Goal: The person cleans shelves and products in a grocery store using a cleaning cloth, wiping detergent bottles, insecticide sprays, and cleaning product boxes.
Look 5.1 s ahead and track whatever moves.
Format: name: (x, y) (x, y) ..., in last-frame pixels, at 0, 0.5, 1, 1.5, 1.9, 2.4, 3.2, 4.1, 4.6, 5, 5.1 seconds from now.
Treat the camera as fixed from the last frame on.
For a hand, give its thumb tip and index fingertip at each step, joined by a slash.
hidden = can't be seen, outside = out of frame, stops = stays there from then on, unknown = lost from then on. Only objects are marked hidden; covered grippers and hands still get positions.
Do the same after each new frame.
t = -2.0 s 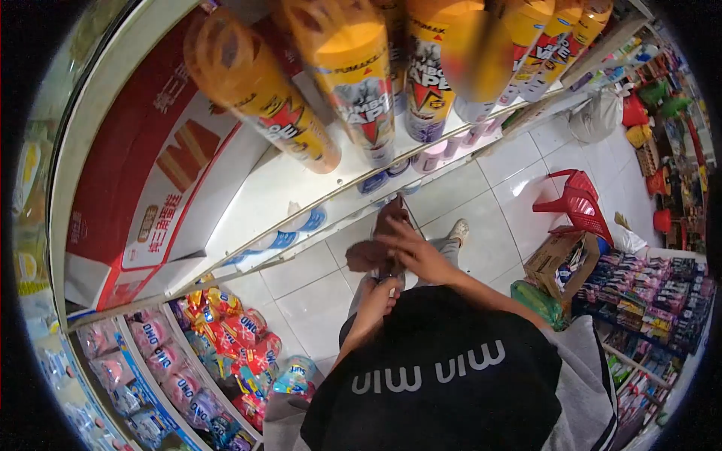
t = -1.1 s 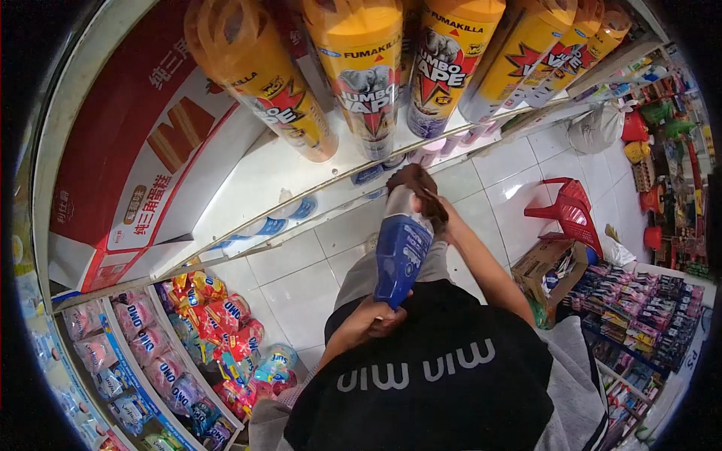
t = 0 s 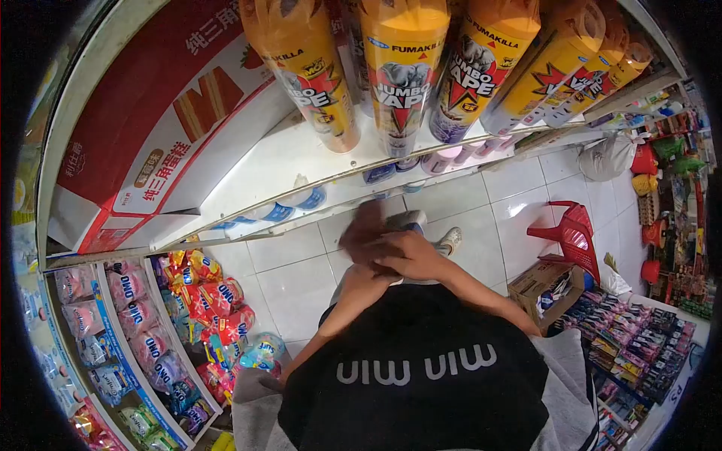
brown cleaning cloth: (365, 232) (398, 241) (400, 220) (459, 293) (452, 335) (420, 342) (355, 385) hidden hidden (318, 374) (323, 370)
dark blue pump bottle: (404, 228) (414, 267) (402, 250) (348, 199) (352, 184) (341, 181) stops
white bottle with blue label: hidden hidden hidden hidden hidden (267, 210) (267, 210) (268, 213) (270, 214) (259, 231) (251, 243)
left hand: (399, 275)/(384, 271) (405, 284)/(392, 285) (399, 268)/(377, 265) (353, 204)/(334, 213) (343, 177)/(336, 181) (344, 197)/(338, 211) (253, 340)/(250, 343) (236, 235)/(232, 211) (245, 237)/(241, 222) (224, 244)/(220, 233) (208, 256)/(205, 245)
right hand: (382, 260)/(371, 243) (399, 248)/(401, 252) (413, 230)/(399, 223) (466, 286)/(469, 296) (452, 334)/(449, 344) (419, 341)/(423, 348) (350, 388)/(349, 382) (318, 338)/(322, 338) (328, 348)/(332, 346) (320, 372)/(321, 366) (327, 366)/(328, 359)

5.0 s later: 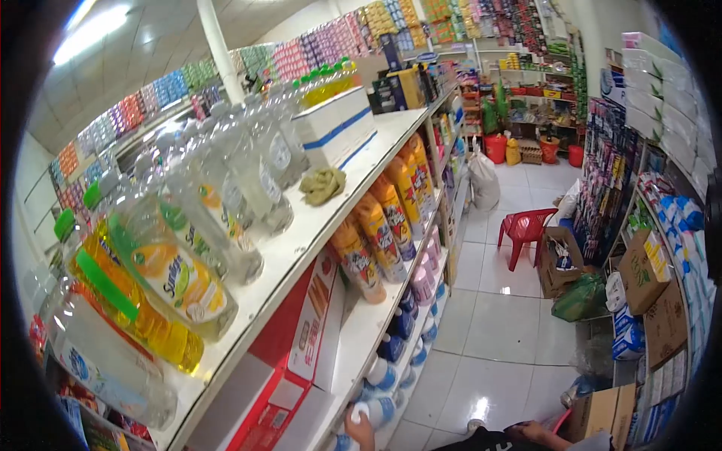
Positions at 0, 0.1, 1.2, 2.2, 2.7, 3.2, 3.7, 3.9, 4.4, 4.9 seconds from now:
brown cleaning cloth: (516, 432) (514, 427) (380, 418) (391, 412) (404, 445) (404, 419) (406, 419) (410, 411) (420, 428) (486, 431)
white bottle with blue label: (375, 412) (377, 417) (412, 439) (395, 443) outside (387, 442) (396, 439) (397, 438) (372, 413) (368, 400)
left hand: (362, 411)/(354, 408) (360, 417)/(351, 415) (361, 381)/(371, 386) (341, 409)/(352, 401) (281, 446)/(281, 438) (371, 446)/(357, 441) (385, 444)/(369, 436) (364, 444)/(356, 438) (366, 402)/(359, 404) (362, 391)/(351, 391)
right hand: (514, 428)/(510, 428) (513, 420)/(507, 420) (378, 420)/(379, 382) (341, 404)/(337, 407) (388, 442)/(377, 446) (401, 414)/(397, 416) (403, 401)/(389, 402) (407, 408)/(394, 411) (434, 410)/(427, 412) (492, 419)/(480, 422)

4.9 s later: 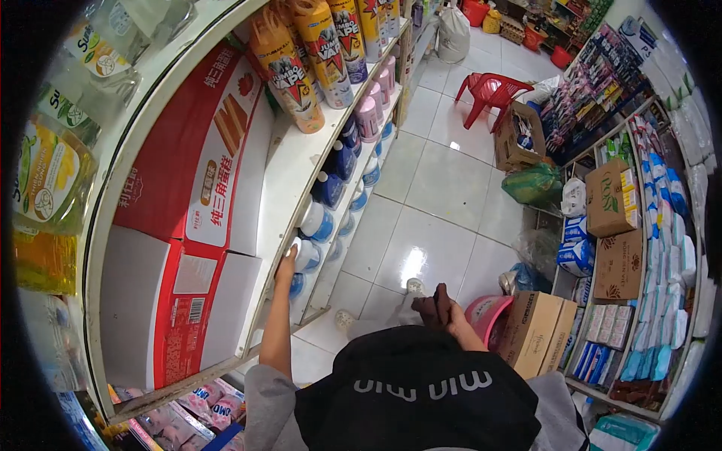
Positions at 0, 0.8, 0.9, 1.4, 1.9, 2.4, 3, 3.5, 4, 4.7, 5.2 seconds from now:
brown cleaning cloth: (434, 308) (296, 366) (278, 378) (211, 430) (122, 370) (47, 301) (49, 284) (50, 295) (50, 299) (50, 301) (113, 374)
left hand: (296, 247)/(284, 246) (311, 370)/(289, 365) (289, 384)/(271, 382) (211, 431)/(207, 429) (129, 373)/(121, 372) (58, 329)/(47, 306) (59, 311)/(47, 298) (57, 326)/(48, 313) (61, 331)/(52, 320) (63, 331)/(55, 321) (113, 377)/(111, 370)
right hand: (442, 294)/(429, 295) (296, 367)/(290, 359) (234, 403)/(217, 395) (134, 403)/(130, 386) (133, 417)/(132, 397) (129, 407)/(130, 421) (175, 431)/(179, 416) (170, 428)/(172, 408) (157, 425)/(162, 410) (147, 423)/(155, 410) (125, 392)/(132, 383)

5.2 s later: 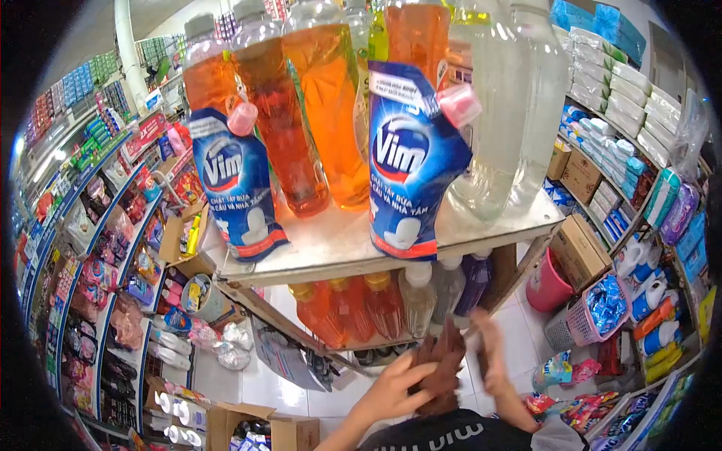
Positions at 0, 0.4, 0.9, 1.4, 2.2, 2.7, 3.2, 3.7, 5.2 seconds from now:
brown cleaning cloth: (440, 366) (438, 383) (426, 385) (403, 395) outside outside (359, 442) (373, 440) (351, 444)
dark orange Sunlight bottle with gold cap: (386, 307) (386, 314) (391, 330) (348, 422) outside outside outside outside outside
left hand: (431, 391)/(434, 364) (394, 268)/(384, 254) (390, 315)/(382, 313) (321, 411)/(311, 409) outside outside outside/(263, 450) (257, 422)/(270, 430) (246, 444)/(256, 449)
right hand: (475, 364)/(482, 320) (454, 366)/(428, 372) (445, 379)/(437, 371) (411, 383)/(399, 379) outside outside/(274, 425) (347, 441)/(347, 449) outside/(373, 443) outside/(339, 449)

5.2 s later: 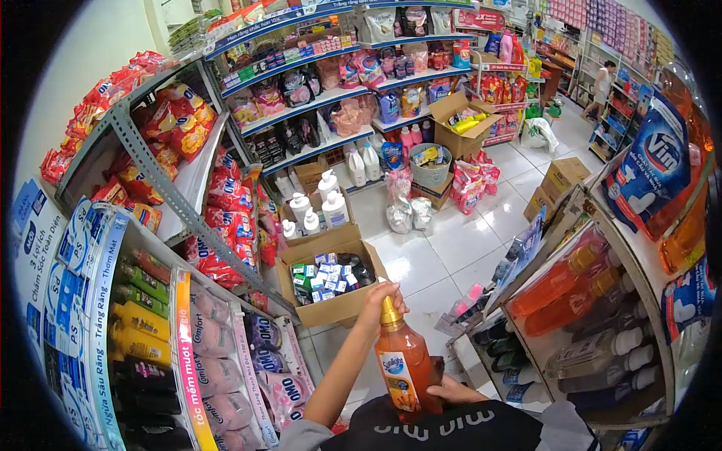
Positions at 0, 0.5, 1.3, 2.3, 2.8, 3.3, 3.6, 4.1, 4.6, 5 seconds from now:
brown cleaning cloth: (434, 374) (420, 354) (362, 381) (390, 361) (411, 375) (417, 348) (397, 354) (445, 359) (474, 405) (488, 414)
dark orange Sunlight bottle with gold cap: (404, 363) (404, 366) (396, 372) (372, 383) (374, 387) (384, 361) (387, 385) (435, 385) (530, 357) (580, 322)
left hand: (396, 285)/(393, 296) (390, 286)/(387, 297) (377, 297)/(375, 307) (358, 371)/(341, 362) (361, 375)/(343, 365) (378, 400)/(369, 394) (389, 410)/(386, 401) (429, 411)/(437, 404) (580, 359)/(582, 356) (632, 323)/(633, 310)
right hand: (423, 395)/(417, 364) (407, 373)/(411, 338) (386, 358)/(366, 360) (391, 371)/(380, 355) (406, 367)/(387, 369) (412, 345)/(410, 330) (398, 369)/(379, 359) (448, 362)/(431, 360) (486, 392)/(473, 392) (503, 407)/(496, 405)

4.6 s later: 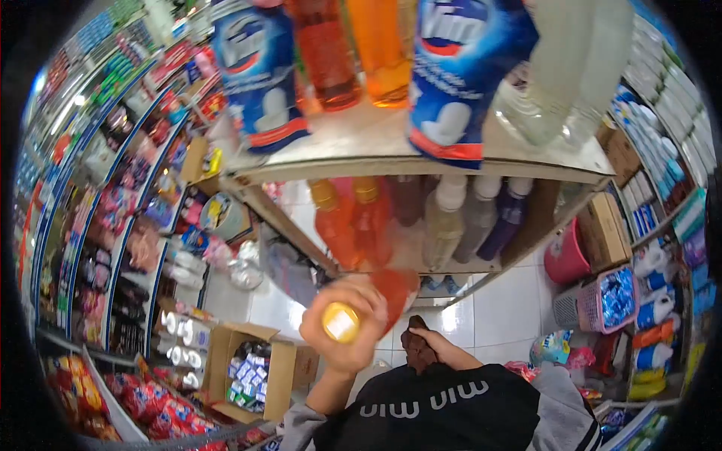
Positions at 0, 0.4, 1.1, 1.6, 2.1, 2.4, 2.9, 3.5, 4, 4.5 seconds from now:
brown cleaning cloth: (419, 345) (439, 337) (416, 331) (408, 336) (369, 353) (338, 366) outside (327, 401) (287, 411) (360, 404)
dark orange Sunlight bottle with gold cap: (376, 304) (394, 222) (407, 224) stops
bright orange Sunlight bottle with gold cap: (371, 223) (371, 223) (368, 222) (379, 249) (334, 364) (326, 398) (319, 398) (334, 400) (347, 402) (331, 415)
left hand: (375, 301)/(363, 305) (424, 185)/(410, 175) (376, 182)/(358, 160) (377, 242)/(363, 234) (290, 368)/(290, 363) (247, 394)/(254, 390) (251, 399)/(256, 395) (252, 396)/(233, 375) (251, 389)/(255, 376) (257, 417)/(265, 411)
right hand: (412, 331)/(407, 339) (442, 320)/(435, 324) (420, 307)/(404, 320) (405, 318)/(394, 329) (368, 325)/(365, 323) (329, 377)/(321, 372) (346, 447)/outside (336, 411)/(323, 399) (287, 413)/(279, 403) (364, 402)/(356, 406)

